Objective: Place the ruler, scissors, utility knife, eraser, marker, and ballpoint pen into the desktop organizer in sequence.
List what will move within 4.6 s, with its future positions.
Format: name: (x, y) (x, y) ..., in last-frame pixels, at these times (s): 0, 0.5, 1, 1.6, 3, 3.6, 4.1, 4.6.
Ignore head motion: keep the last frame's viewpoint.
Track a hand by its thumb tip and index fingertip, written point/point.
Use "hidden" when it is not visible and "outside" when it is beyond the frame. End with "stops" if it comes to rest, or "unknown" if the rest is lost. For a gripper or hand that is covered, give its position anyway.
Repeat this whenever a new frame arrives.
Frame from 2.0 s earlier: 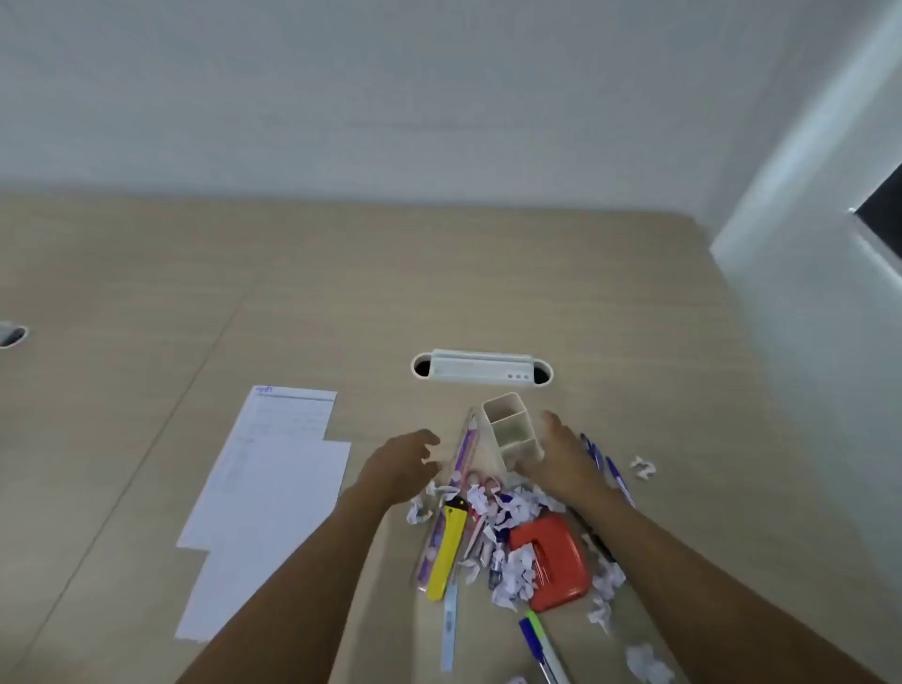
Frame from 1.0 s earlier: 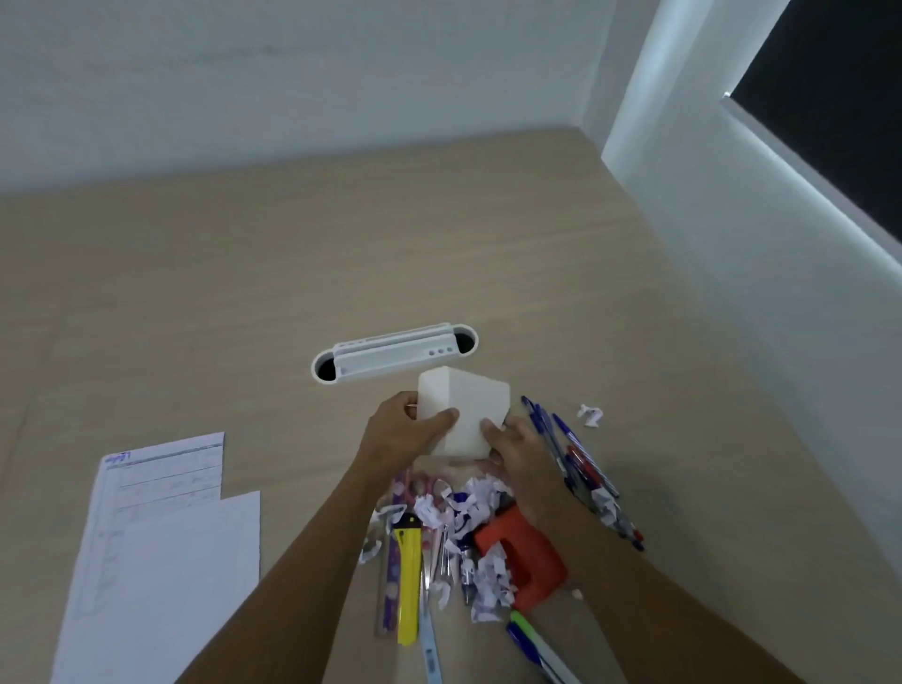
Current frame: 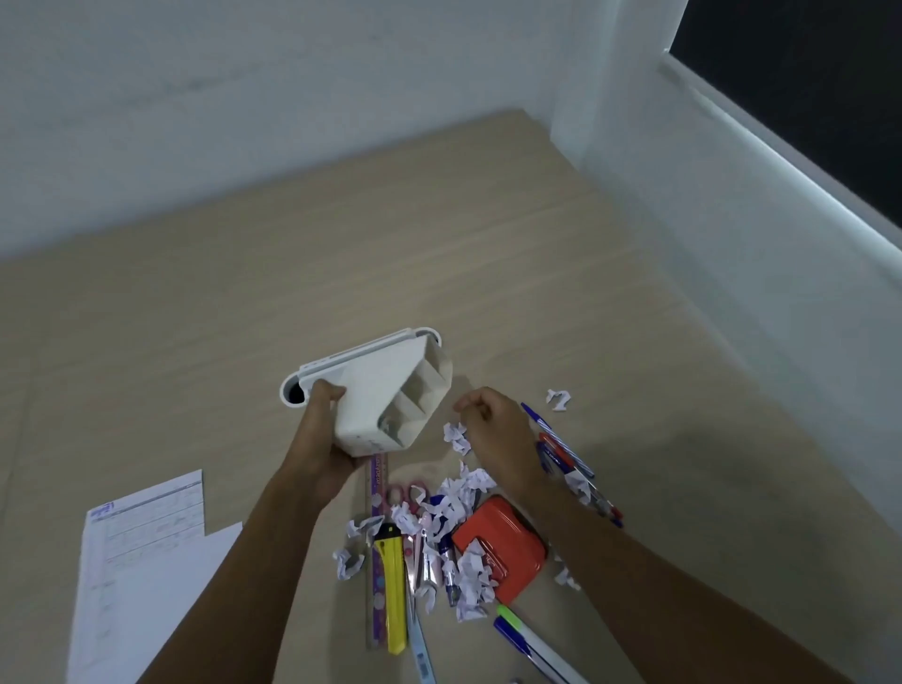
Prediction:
white desktop organizer: (390, 396) (370, 405) (366, 415) (393, 414) (387, 387) (387, 392) (387, 396) (377, 411)
clear ruler with purple print: (376, 550) (376, 550) (376, 550) (376, 550) (283, 442) (313, 314) (323, 318) (323, 318)
left hand: (350, 387)/(370, 380) (334, 407)/(366, 408) (321, 410)/(353, 402) (357, 442)/(386, 460) (275, 401)/(273, 403) (304, 285)/(312, 277) (371, 354)/(365, 341) (350, 436)/(350, 437)
right hand: (471, 406)/(456, 409) (391, 459)/(348, 429) (401, 472)/(388, 465) (377, 430)/(420, 392) (373, 423)/(416, 368) (380, 429)/(413, 377) (378, 429)/(410, 380) (386, 435)/(406, 394)

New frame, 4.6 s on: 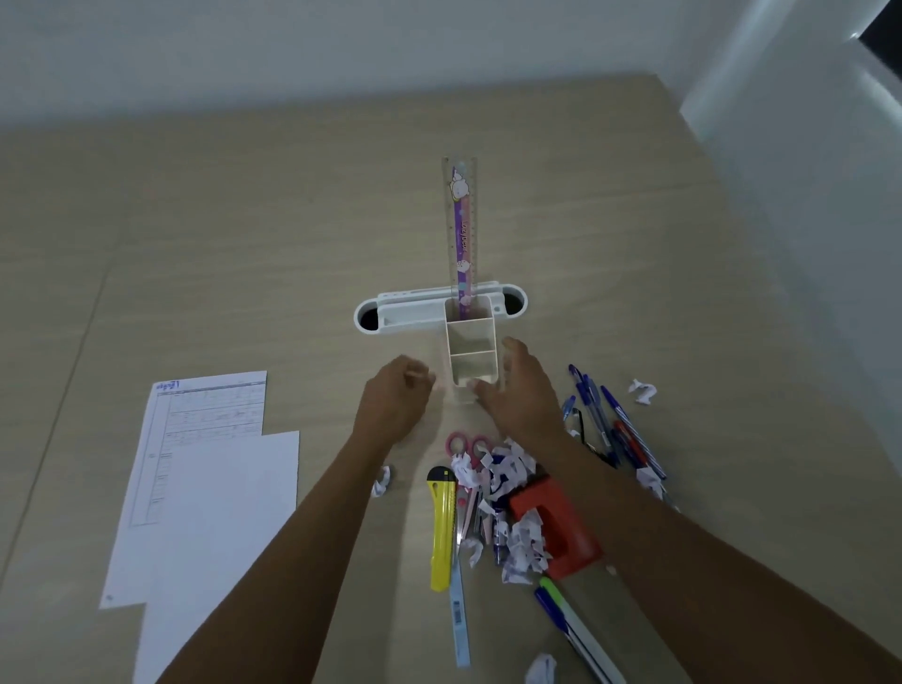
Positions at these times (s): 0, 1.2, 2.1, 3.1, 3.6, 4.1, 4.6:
pink-handled scissors: (467, 465) (467, 465) (497, 425) (479, 295) (479, 299) stops
yellow utility knife: (441, 529) (365, 513) (395, 547) (378, 458) (417, 248) (411, 269) (455, 290)
thin light blue ruler: (458, 604) (458, 604) (458, 604) (460, 504) (446, 281) (486, 275) (490, 285)
left hand: (432, 375)/(428, 376) (360, 459)/(379, 469) (449, 526)/(443, 487) (410, 473)/(398, 463) (438, 259)/(429, 245) (410, 231)/(422, 230) (460, 279)/(449, 269)
right hand: (468, 383)/(494, 346) (487, 433)/(494, 429) (536, 394)/(522, 399) (504, 283)/(488, 285) (444, 299)/(446, 297) (493, 279)/(500, 300) (494, 293)/(492, 286)

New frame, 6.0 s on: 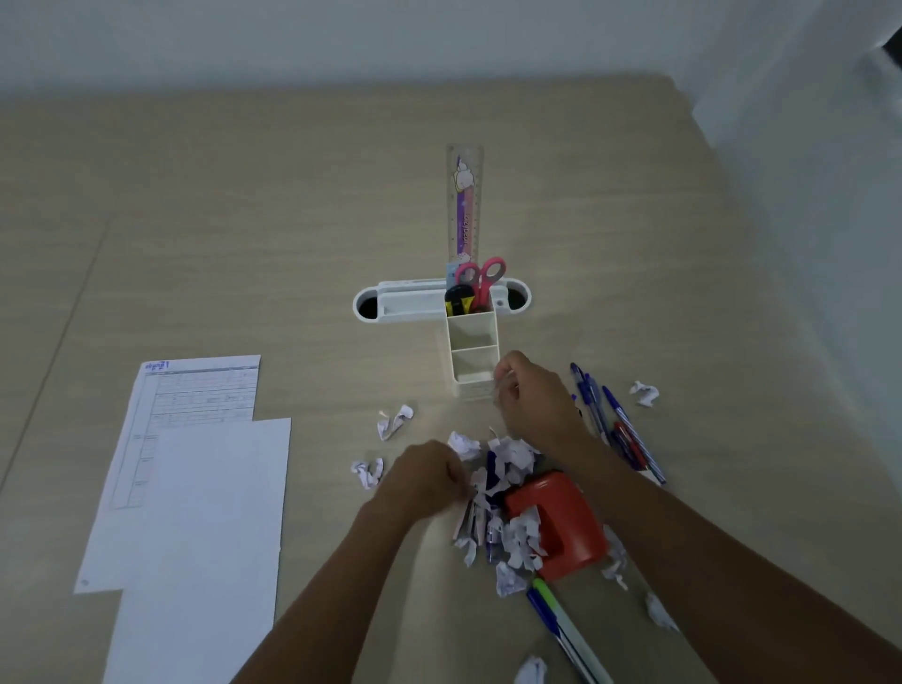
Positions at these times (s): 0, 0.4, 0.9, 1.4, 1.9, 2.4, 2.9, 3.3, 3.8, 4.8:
small pink stapler: (467, 519) (458, 471) (446, 404) (509, 321) (498, 338) (491, 346) stops
thick blue marker: (492, 501) (492, 501) (492, 501) (492, 501) (492, 501) (492, 501) (498, 475) (466, 497) (443, 541) (488, 575)
slim blue-capped marker: (557, 635) (557, 635) (557, 635) (557, 635) (557, 635) (557, 635) (557, 635) (557, 635) (557, 635) (510, 616)
white highlighter with green cap: (571, 629) (571, 629) (571, 629) (571, 629) (571, 629) (571, 629) (571, 629) (571, 629) (554, 599) (665, 510)
left hand: (454, 483)/(452, 495) (480, 503)/(455, 490) (454, 421)/(457, 405) (455, 351)/(432, 329) (453, 350)/(457, 342) (459, 410)/(458, 429) (500, 484)/(479, 474) (472, 469)/(455, 478) (434, 488)/(424, 501) (497, 563)/(495, 594)
right hand: (509, 380)/(496, 376) (507, 393)/(496, 402) (467, 388)/(461, 372) (519, 311)/(511, 290) (505, 329)/(495, 319) (565, 354)/(557, 347) (609, 467)/(602, 468) (607, 575)/(599, 575) (558, 607)/(568, 613) (652, 504)/(647, 516)

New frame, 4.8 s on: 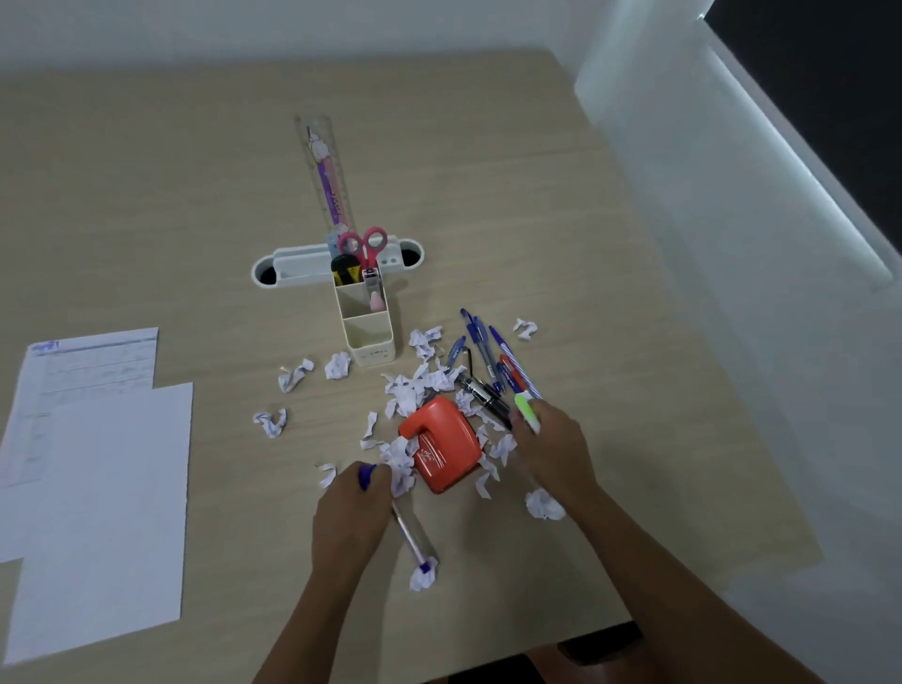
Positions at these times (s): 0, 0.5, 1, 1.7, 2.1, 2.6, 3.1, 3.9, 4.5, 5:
thick blue marker: (365, 479) (318, 451) (264, 323) (322, 286) (333, 285) stops
slim blue-capped marker: (403, 525) (346, 493) (312, 329) (340, 275) (285, 311) (319, 239) (325, 241) (347, 281) stops
white highlighter with green cap: (530, 416) (488, 386) (455, 301) (359, 299) (371, 288) (386, 272) (364, 276) (348, 297) stops
black marker: (486, 399) (471, 386) (425, 309) (344, 293) (337, 289) stops
left hand: (379, 473)/(380, 500) (340, 432)/(355, 446) (289, 302)/(296, 302) (335, 278)/(334, 275) (269, 267)/(272, 271) (315, 232)/(307, 218) (310, 232)/(307, 215) (333, 314)/(309, 286) (319, 325)/(319, 338) (442, 342)/(448, 346)
right hand: (517, 412)/(516, 424) (480, 398)/(491, 393) (429, 306)/(434, 308) (343, 296)/(358, 282) (348, 281)/(348, 289) (388, 254)/(392, 259) (361, 267)/(364, 262) (384, 306)/(383, 288) (430, 304)/(416, 294) (502, 383)/(500, 383)

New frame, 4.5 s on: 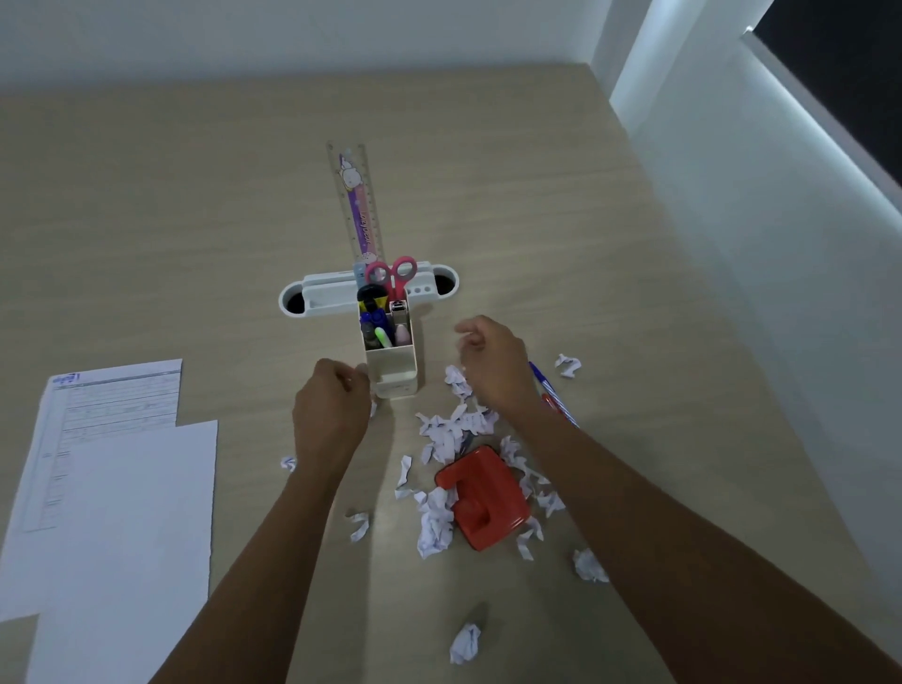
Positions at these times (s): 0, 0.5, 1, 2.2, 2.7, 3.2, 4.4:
bunch of ballpoint pens: (554, 395) (554, 395) (554, 395) (533, 371) (551, 405) (538, 399) (568, 392)
left hand: (355, 367)/(354, 380) (483, 383)/(488, 387) (508, 393)/(504, 379) (495, 389)/(497, 377) (481, 369)/(478, 373) (498, 337)/(486, 355) (526, 365)/(497, 374)
right hand: (472, 344)/(457, 332) (547, 428)/(544, 427) (538, 427)/(543, 426) (538, 396)/(523, 387) (583, 391)/(582, 409) (563, 405)/(564, 415) (578, 385)/(591, 397)

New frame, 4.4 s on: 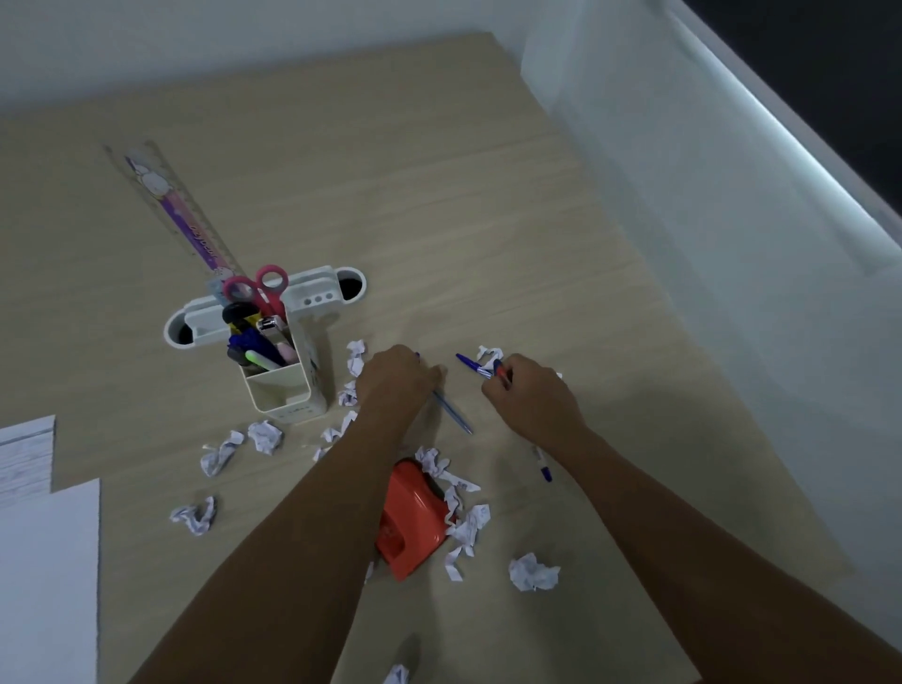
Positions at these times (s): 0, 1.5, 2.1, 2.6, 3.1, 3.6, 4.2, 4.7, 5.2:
bunch of ballpoint pens: (486, 388) (366, 390) (342, 422) (281, 398) (234, 391) (229, 384) (217, 380) (200, 390) (211, 392)
left hand: (442, 364)/(413, 378) (349, 298)/(382, 305) (349, 329)/(333, 308) (154, 383)/(269, 369) (238, 411)/(309, 451) (255, 415)/(277, 435) (262, 406)/(248, 403) (256, 395)/(250, 396) (256, 408)/(264, 404)
right hand: (493, 379)/(508, 391) (377, 321)/(347, 342) (336, 334)/(321, 353) (327, 301)/(328, 324) (286, 330)/(275, 372) (271, 362)/(283, 370) (246, 372)/(276, 378) (283, 379)/(284, 370) (297, 397)/(294, 384)

